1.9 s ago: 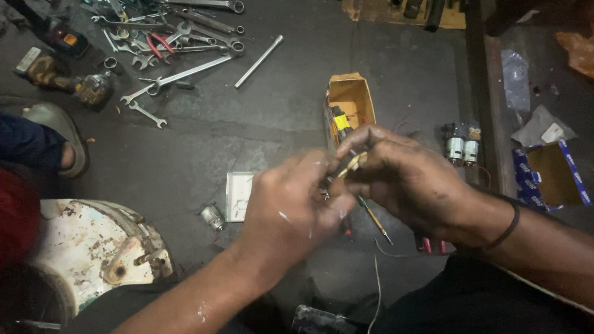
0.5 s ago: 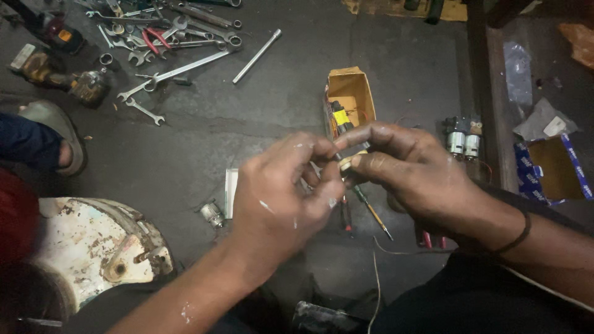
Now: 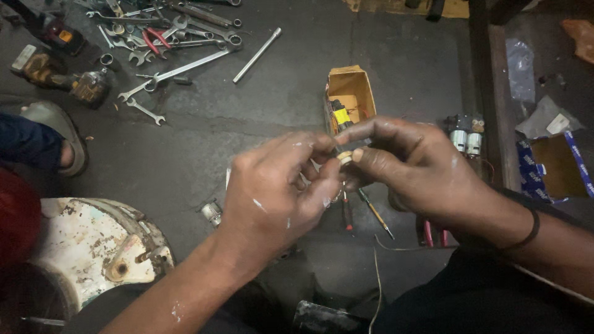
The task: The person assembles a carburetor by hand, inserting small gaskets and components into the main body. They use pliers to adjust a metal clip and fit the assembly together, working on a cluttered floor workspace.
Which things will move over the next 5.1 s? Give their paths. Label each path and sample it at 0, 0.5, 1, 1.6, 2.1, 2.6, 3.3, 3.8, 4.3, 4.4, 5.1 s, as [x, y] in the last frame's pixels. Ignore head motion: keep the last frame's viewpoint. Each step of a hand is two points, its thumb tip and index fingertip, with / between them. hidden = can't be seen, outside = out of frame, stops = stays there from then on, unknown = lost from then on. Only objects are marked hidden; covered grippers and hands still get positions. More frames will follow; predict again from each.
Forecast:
small black housing with yellow diaphragm gasket: [346, 156] [346, 175] [345, 185] [346, 193] [342, 197] [349, 202] [341, 208] [353, 216] [350, 221] [350, 225] [348, 215]
left hand: [332, 165]/[326, 144] [350, 180]/[344, 164] [338, 193]/[332, 178] [341, 201]/[337, 181] [328, 196]/[330, 178] [335, 215]/[332, 189] [329, 227]/[326, 196] [340, 237]/[328, 200] [334, 252]/[323, 210] [331, 258]/[319, 211] [341, 258]/[323, 208]
right hand: [354, 156]/[337, 147] [358, 172]/[341, 162] [351, 184]/[337, 173] [359, 196]/[341, 174] [372, 194]/[342, 170] [374, 199]/[352, 180] [370, 208]/[347, 185] [371, 238]/[344, 188] [372, 255]/[347, 190] [373, 258]/[342, 188] [373, 249]/[348, 193]

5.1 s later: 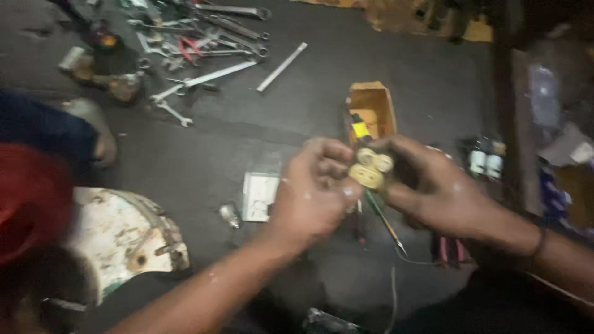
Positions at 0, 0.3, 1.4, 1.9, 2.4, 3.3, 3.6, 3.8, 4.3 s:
small black housing with yellow diaphragm gasket: [370, 168] [378, 163] [378, 144] [370, 150] [328, 152] [333, 150] [338, 147] [343, 144] [343, 145]
left hand: [365, 188]/[355, 161] [254, 162]/[248, 129] [24, 70]/[50, 81] [30, 66]/[51, 60] [316, 164]/[312, 154] [329, 164]/[333, 158] [336, 162]/[335, 154] [339, 161]/[335, 153] [337, 154]/[337, 138]
right hand: [385, 194]/[370, 159] [383, 187]/[379, 162] [385, 163]/[384, 133] [374, 169]/[371, 139] [336, 169]/[327, 133] [346, 170]/[335, 132] [347, 166]/[337, 126] [353, 162]/[343, 123] [351, 160]/[342, 123]

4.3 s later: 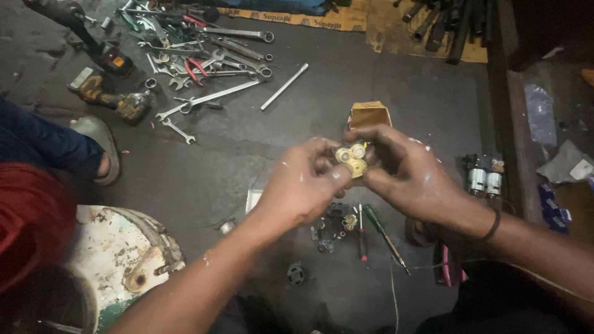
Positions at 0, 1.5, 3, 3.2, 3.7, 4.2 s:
small black housing with yellow diaphragm gasket: [352, 161] [336, 163] [342, 172] [341, 172] [344, 170] [343, 166]
left hand: [346, 171]/[345, 154] [327, 174]/[330, 157] [335, 179]/[336, 158] [335, 179]/[342, 166] [336, 183]/[335, 159] [339, 180]/[340, 161]
right hand: [361, 176]/[350, 138] [358, 160]/[352, 139] [362, 171]/[351, 152] [362, 172]/[350, 156] [358, 177]/[354, 166] [355, 175]/[354, 167]

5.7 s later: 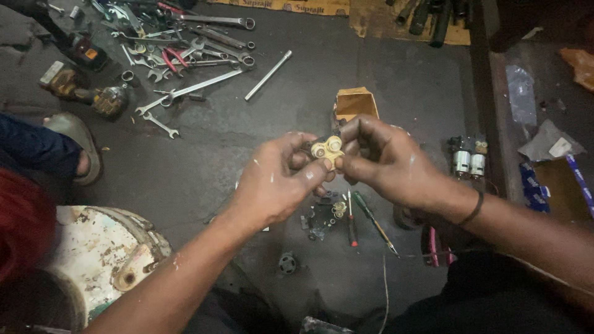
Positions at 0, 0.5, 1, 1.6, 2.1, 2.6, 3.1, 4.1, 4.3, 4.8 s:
small black housing with yellow diaphragm gasket: [328, 150] [335, 161] [334, 162] [333, 166] [333, 160] [334, 176] [336, 183] [335, 183] [334, 180] [339, 180]
left hand: [326, 164]/[327, 146] [334, 177]/[333, 150] [320, 172]/[325, 144] [315, 174]/[324, 150] [321, 174]/[324, 141] [326, 184]/[323, 168] [330, 193]/[327, 177] [327, 191]/[327, 174] [324, 186]/[325, 160] [328, 183]/[325, 161]
right hand: [338, 165]/[337, 149] [343, 171]/[348, 159] [344, 171]/[352, 153] [345, 176]/[349, 160] [347, 173]/[344, 161] [350, 177]/[340, 160] [350, 183]/[342, 168] [350, 178]/[342, 168] [355, 176]/[343, 168] [358, 179]/[346, 164]

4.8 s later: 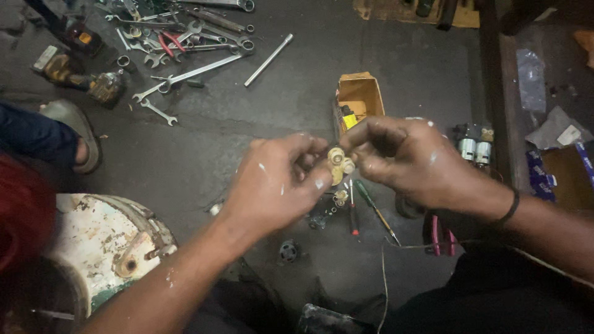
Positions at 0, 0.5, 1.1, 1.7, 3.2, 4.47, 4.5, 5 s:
small black housing with yellow diaphragm gasket: [339, 164] [340, 156] [337, 154] [339, 150] [333, 151] stops
left hand: [327, 167]/[324, 145] [327, 156]/[327, 140] [337, 164]/[334, 148] [341, 165]/[335, 149] [340, 166]/[326, 143] [334, 164]/[322, 162] [333, 165]/[322, 163] [333, 155]/[333, 159]
right hand: [358, 163]/[346, 148] [363, 159]/[348, 137] [362, 155]/[348, 137] [361, 156]/[346, 138] [356, 144]/[340, 136] [356, 155]/[338, 133] [356, 156]/[337, 133] [361, 155]/[341, 133]

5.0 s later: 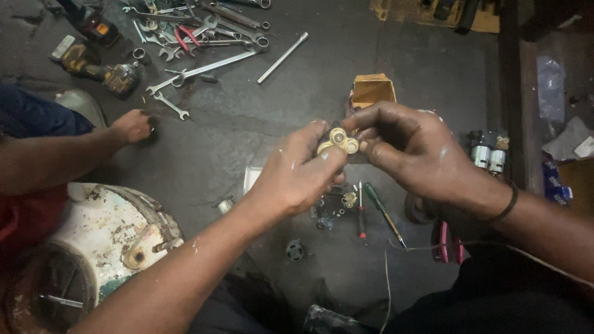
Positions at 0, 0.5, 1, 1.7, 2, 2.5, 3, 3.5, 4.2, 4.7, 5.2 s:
small black housing with yellow diaphragm gasket: [338, 143] [335, 145] [341, 146] [342, 146] [343, 145] [345, 142] [349, 145] [355, 142] [366, 134] stops
left hand: [340, 148]/[339, 153] [338, 148]/[339, 152] [340, 149]/[349, 145] [334, 154]/[346, 137] [333, 150]/[348, 139] [336, 153]/[345, 132] [342, 158]/[342, 128] [343, 149]/[345, 136] [352, 146]/[349, 127] stops
right hand: [366, 150]/[349, 129] [364, 152]/[350, 128] [369, 146]/[353, 127] [368, 150]/[354, 127] [368, 148]/[354, 126] [364, 151]/[352, 123] [365, 156]/[354, 121] [367, 159]/[357, 120] [374, 145]/[367, 120] stops

